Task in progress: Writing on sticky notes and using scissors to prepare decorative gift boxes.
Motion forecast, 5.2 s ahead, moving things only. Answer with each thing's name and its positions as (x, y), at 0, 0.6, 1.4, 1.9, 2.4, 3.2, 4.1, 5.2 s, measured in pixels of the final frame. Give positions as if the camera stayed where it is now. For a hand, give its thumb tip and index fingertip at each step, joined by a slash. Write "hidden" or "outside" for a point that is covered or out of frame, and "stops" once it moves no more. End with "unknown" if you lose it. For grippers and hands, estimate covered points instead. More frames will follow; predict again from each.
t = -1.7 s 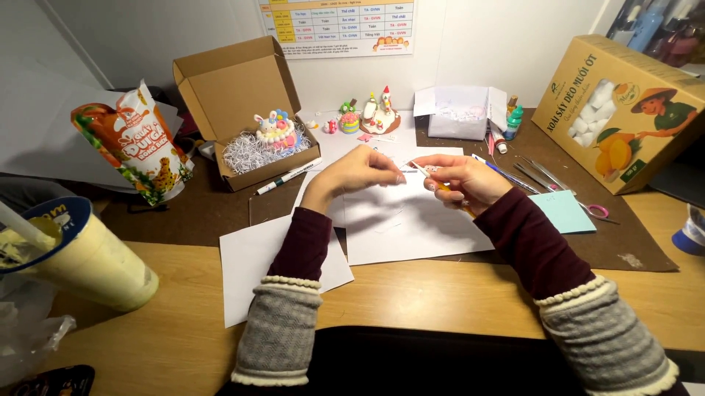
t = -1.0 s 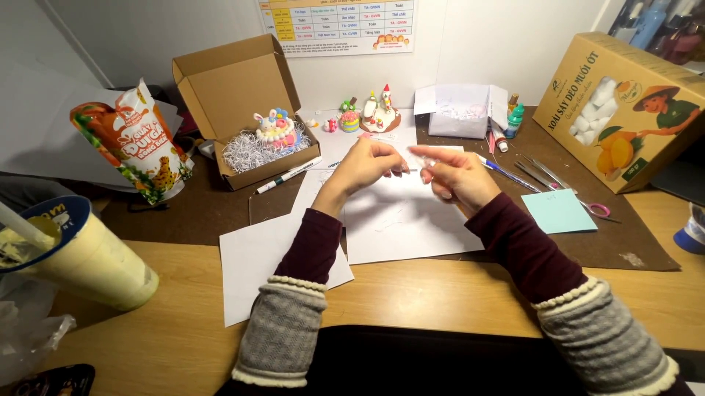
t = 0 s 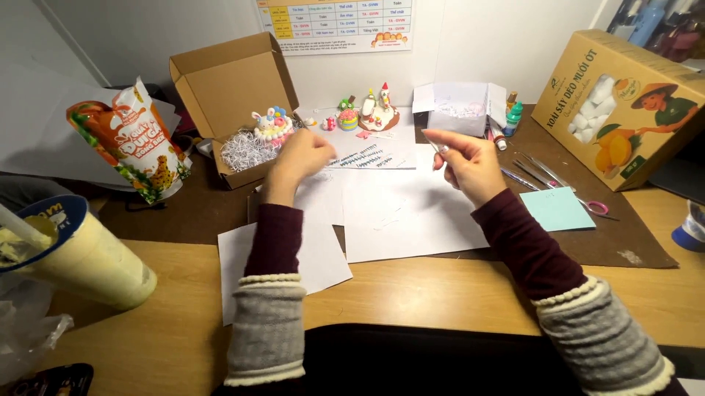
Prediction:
yellow craft tool with white tips: (449, 165) (448, 167) (452, 175) (448, 190) (441, 188) (459, 175) (458, 173) (465, 159)
thin white paper strip: hidden hidden (395, 196) (393, 176) (400, 157) (413, 169) (413, 165) (407, 159)
left hand: (332, 156)/(332, 161) (327, 156)/(324, 150) (395, 196)/(391, 196) (397, 178)/(396, 174) (399, 149)/(400, 158) (409, 173)/(415, 171) (410, 167)/(416, 166) (402, 160)/(405, 161)
right hand: (445, 152)/(432, 132) (446, 155)/(430, 134) (442, 160)/(426, 145) (428, 168)/(413, 156) (426, 171)/(408, 159) (443, 149)/(433, 134) (444, 147)/(434, 133) (462, 141)/(450, 118)

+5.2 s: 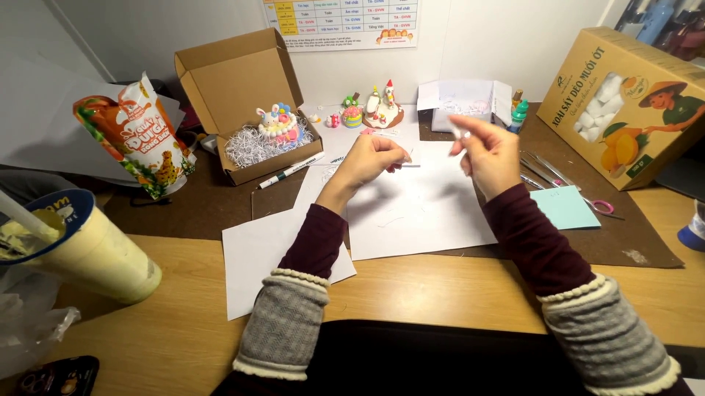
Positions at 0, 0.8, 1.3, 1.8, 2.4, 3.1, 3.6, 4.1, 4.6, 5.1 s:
yellow craft tool with white tips: (468, 156) (460, 154) (457, 155) (454, 170) (454, 171) (458, 170) (461, 169) (464, 181) (465, 182) (472, 185)
left hand: (404, 158)/(408, 159) (332, 155)/(331, 157) (324, 162)/(325, 158) (382, 213)/(385, 207) (389, 208)/(389, 204) (389, 192)/(387, 193) (392, 166)/(383, 172) (385, 161)/(382, 159) (383, 158)/(380, 158) (395, 209)/(395, 206)
right hand: (465, 138)/(453, 115) (460, 142)/(443, 123) (455, 144)/(438, 127) (447, 156)/(433, 146) (445, 161)/(431, 152) (444, 164)/(430, 155) (459, 175)/(445, 159) (455, 164)/(455, 164) (452, 160)/(453, 160) (452, 175)/(449, 173)

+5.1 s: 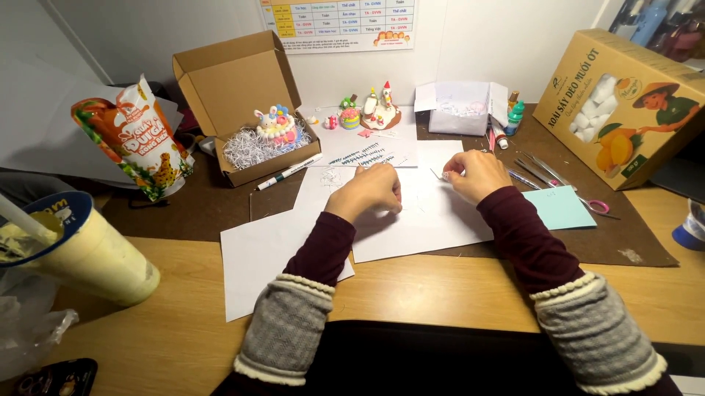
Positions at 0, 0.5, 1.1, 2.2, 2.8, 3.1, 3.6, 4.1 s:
blue and white pen: (522, 179) (529, 141) (538, 90) (584, 198) (560, 204) stops
light blue sticky note pad: (559, 208) (559, 208) (559, 208) (524, 238) (515, 236) stops
left hand: (394, 211)/(394, 208) (390, 187)/(387, 187) (385, 174)/(384, 178) (507, 255)/(497, 237) (504, 251)/(500, 224) stops
right hand: (450, 176)/(448, 175) (491, 158)/(486, 154) (530, 144)/(536, 137) (527, 203)/(537, 208) (510, 215)/(514, 224) stops

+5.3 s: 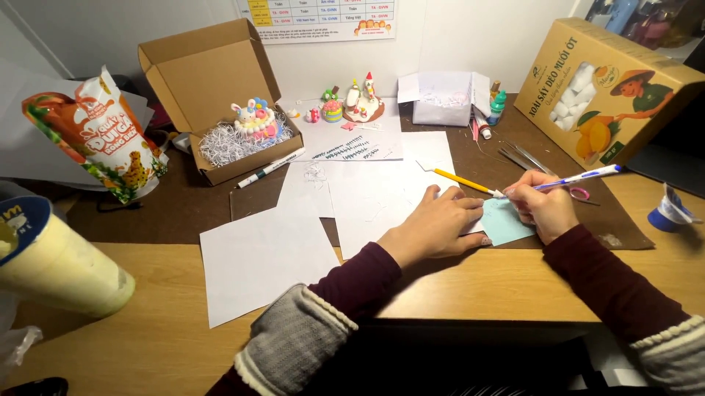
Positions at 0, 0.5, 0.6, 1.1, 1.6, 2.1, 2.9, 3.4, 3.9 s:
left hand: (488, 243)/(475, 221) (488, 241)/(477, 220) (489, 242)/(477, 219) (490, 241)/(480, 218) (489, 241)/(478, 219) (489, 242)/(476, 221) (489, 242)/(476, 221) (490, 243)/(483, 214) (476, 221)/(467, 218)

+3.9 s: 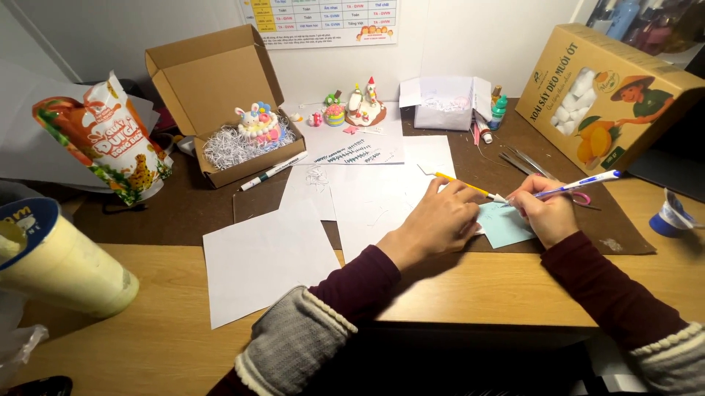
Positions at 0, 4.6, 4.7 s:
blue and white pen: (563, 189) (568, 207) (567, 209)
smartphone in black case: (37, 388) hidden outside

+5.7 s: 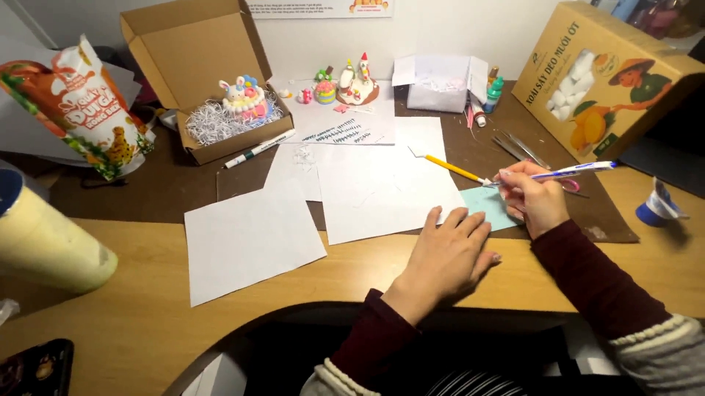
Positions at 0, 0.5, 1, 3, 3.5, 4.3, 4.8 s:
blue and white pen: (554, 174) (548, 177) (540, 181) (566, 206) (478, 320) (466, 347) (504, 346)
smartphone in black case: (33, 372) (33, 372) (33, 372) hidden (376, 302) (395, 304) (413, 316)
right hand: (502, 173)/(498, 177) (497, 186)/(499, 192) (491, 190)/(493, 198) (525, 169)/(517, 170) (422, 321)/(429, 255) (447, 266)/(432, 309) (458, 309)/(445, 301)

